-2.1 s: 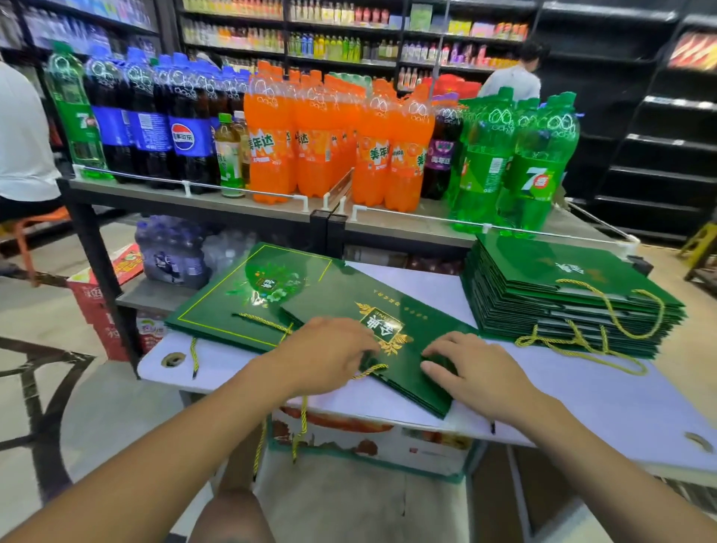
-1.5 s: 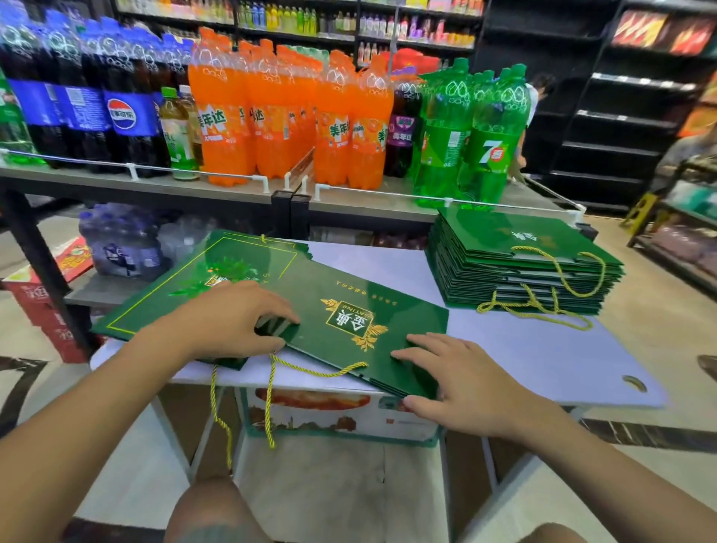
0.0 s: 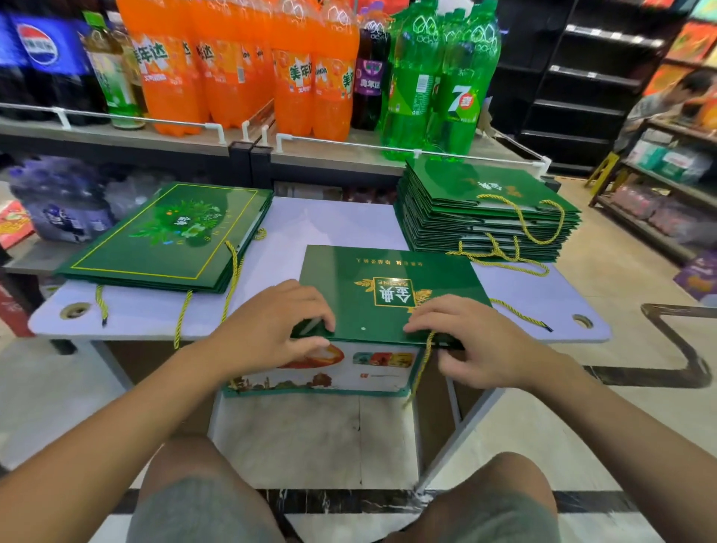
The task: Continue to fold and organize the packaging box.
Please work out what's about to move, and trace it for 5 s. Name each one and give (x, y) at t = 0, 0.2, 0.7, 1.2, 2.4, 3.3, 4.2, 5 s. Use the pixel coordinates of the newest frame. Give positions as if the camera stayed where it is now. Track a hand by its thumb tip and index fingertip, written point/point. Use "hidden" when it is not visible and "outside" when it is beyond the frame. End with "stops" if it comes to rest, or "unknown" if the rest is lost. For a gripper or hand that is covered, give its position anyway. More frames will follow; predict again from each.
left hand: (327, 342)/(332, 329) (329, 343)/(341, 321) (331, 342)/(342, 323) (337, 344)/(341, 323) (346, 325)/(354, 305) (342, 301)/(350, 298) (340, 302)/(352, 301) (355, 318)/(359, 282)
right hand: (441, 351)/(407, 332) (432, 349)/(420, 335) (400, 242)/(368, 239) (377, 181)/(364, 184) (377, 307)/(367, 312) (376, 292)/(370, 282) (355, 321)/(350, 337) (361, 260)/(391, 262)

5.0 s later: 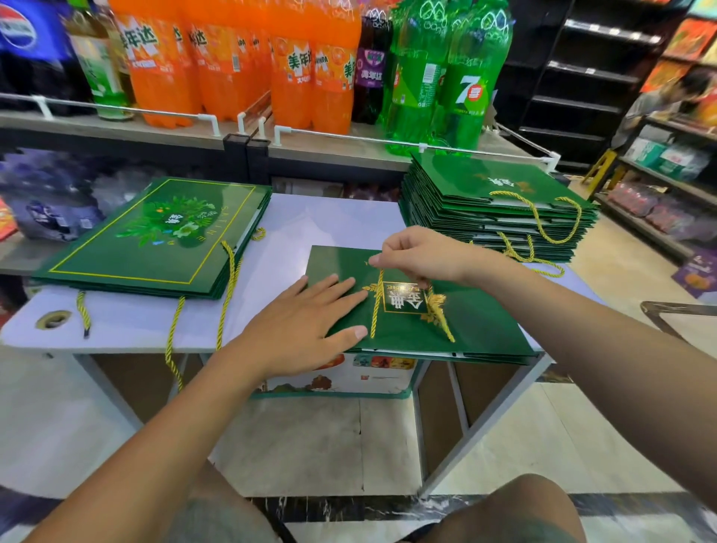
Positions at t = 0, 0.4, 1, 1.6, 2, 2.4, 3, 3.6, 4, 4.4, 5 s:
green gift bag with gold logo and rope handles: (409, 300) (406, 303) (403, 304) (388, 284) (362, 109) (403, 179) (354, 277) (359, 293) (364, 297) stops
left hand: (364, 325)/(367, 286) (363, 331)/(367, 288) (364, 331)/(367, 287) (355, 309)/(343, 273) (291, 231)/(283, 215) (292, 222)/(295, 206) (255, 256)/(276, 246) (282, 270)/(273, 257) (295, 330)/(252, 323) (259, 341)/(257, 333) (395, 297)/(402, 269)
right hand: (369, 262)/(402, 264) (366, 256)/(400, 282) (368, 257)/(401, 283) (384, 315)/(394, 308) (438, 110)/(455, 165) (436, 212)/(425, 224) (377, 342)/(346, 351) (399, 313)/(381, 342) (379, 319)/(377, 286) (382, 322)/(377, 288) (391, 321)/(397, 330)

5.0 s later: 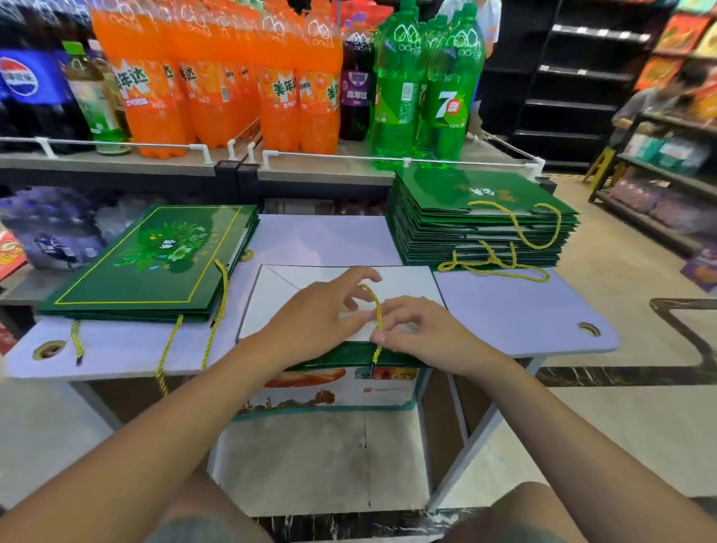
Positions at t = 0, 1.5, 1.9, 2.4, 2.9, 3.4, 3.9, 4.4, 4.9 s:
left hand: (373, 312)/(379, 284) (381, 353)/(386, 321) (382, 342)/(387, 324) (377, 328)/(385, 318) (379, 338)/(386, 321) (379, 341)/(388, 324) (383, 351)/(387, 326) (345, 341)/(327, 287) (344, 351)/(318, 294)
right hand: (371, 335)/(377, 344) (390, 337)/(393, 330) (384, 331)/(377, 306) (403, 337)/(400, 358) (396, 346)/(389, 367) (391, 360)/(384, 375) (383, 363)/(377, 390) (364, 308)/(382, 308) (332, 267)/(352, 291)

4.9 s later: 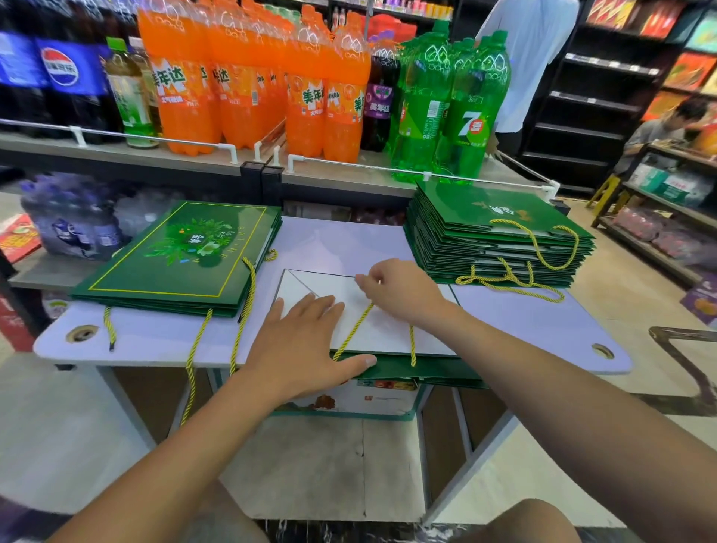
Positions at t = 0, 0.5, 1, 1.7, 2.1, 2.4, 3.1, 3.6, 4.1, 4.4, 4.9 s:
green gift bag with gold logo and rope handles: (375, 325) (373, 325) (373, 327) (386, 285) (383, 330) (382, 334) (383, 338) (385, 332) (430, 234) (503, 135) (515, 196)
left hand: (371, 355)/(342, 298) (371, 357)/(343, 301) (327, 386)/(327, 307) (336, 168)/(308, 175) (324, 266)/(320, 249) (349, 319)/(349, 282) (355, 330)/(349, 290) (335, 317)/(329, 289) (345, 219)/(363, 210) (430, 109)/(443, 109) (464, 186)/(469, 185)
right hand: (358, 273)/(376, 297) (351, 276)/(377, 305) (375, 313)/(380, 304) (439, 199)/(422, 187) (405, 266)/(404, 264) (398, 319)/(409, 285) (394, 333)/(408, 292) (453, 314)/(476, 299) (517, 217)/(525, 197) (578, 127)/(578, 121) (554, 186)/(567, 183)

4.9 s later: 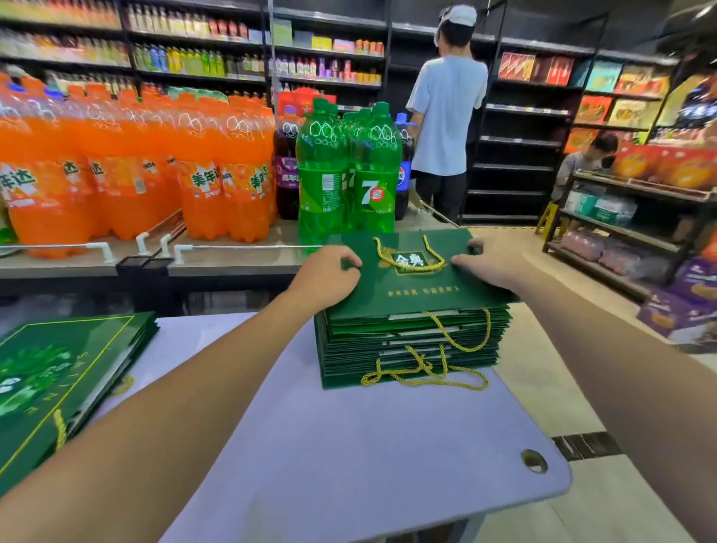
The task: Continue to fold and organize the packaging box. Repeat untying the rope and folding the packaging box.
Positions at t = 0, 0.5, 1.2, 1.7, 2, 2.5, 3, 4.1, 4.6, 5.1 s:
green gift bag with leafy print and yellow border: (34, 386) (34, 386) (20, 389) (118, 400) (184, 434) (211, 425) (198, 431) (217, 444) (219, 432) (216, 429)
left hand: (354, 269)/(362, 265) (359, 279)/(355, 273) (106, 394)/(81, 355) (81, 500)/(127, 411) outside/(166, 482) outside/(68, 525) (164, 451)/(208, 424) (177, 466)/(226, 450) (232, 530)/(256, 455) (227, 527)/(246, 463)
right hand: (453, 256)/(469, 248) (445, 267)/(456, 261) (230, 426)/(228, 397) (232, 418)/(227, 392) (214, 468)/(212, 428) (237, 474)/(235, 439) (262, 426)/(229, 460) (260, 450)/(257, 449) (285, 420)/(292, 408) (248, 484)/(252, 486)

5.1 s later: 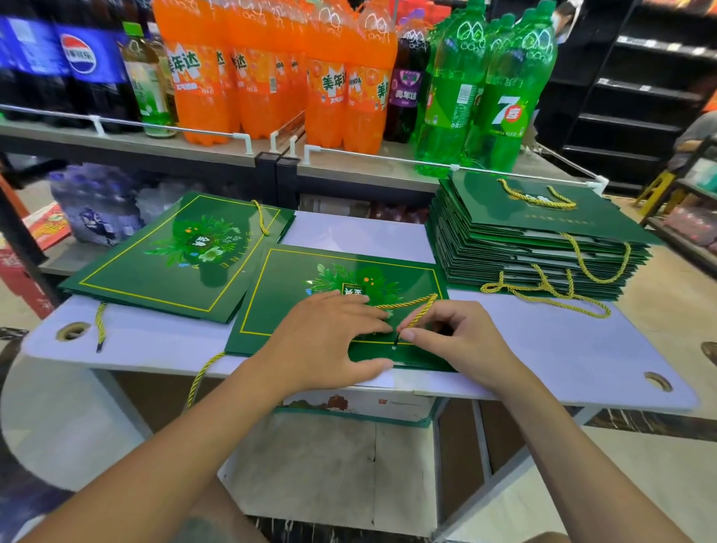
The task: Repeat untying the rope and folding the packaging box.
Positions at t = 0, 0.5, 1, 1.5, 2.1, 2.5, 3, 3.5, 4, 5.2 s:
left hand: (389, 359)/(391, 324) (393, 356)/(393, 328) (387, 328)/(392, 328) (381, 317)/(380, 331) (382, 322)/(384, 328) (382, 326)/(388, 321) (374, 277)/(378, 282) (420, 274)/(395, 287) (412, 271)/(397, 274) (364, 267)/(355, 270)
right hand: (404, 334)/(407, 336) (397, 340)/(397, 338) (397, 316)/(409, 342) (410, 331)/(403, 344) (398, 347)/(389, 365) (424, 341)/(425, 366) (354, 389)/(372, 336) (347, 383)/(368, 325) stops

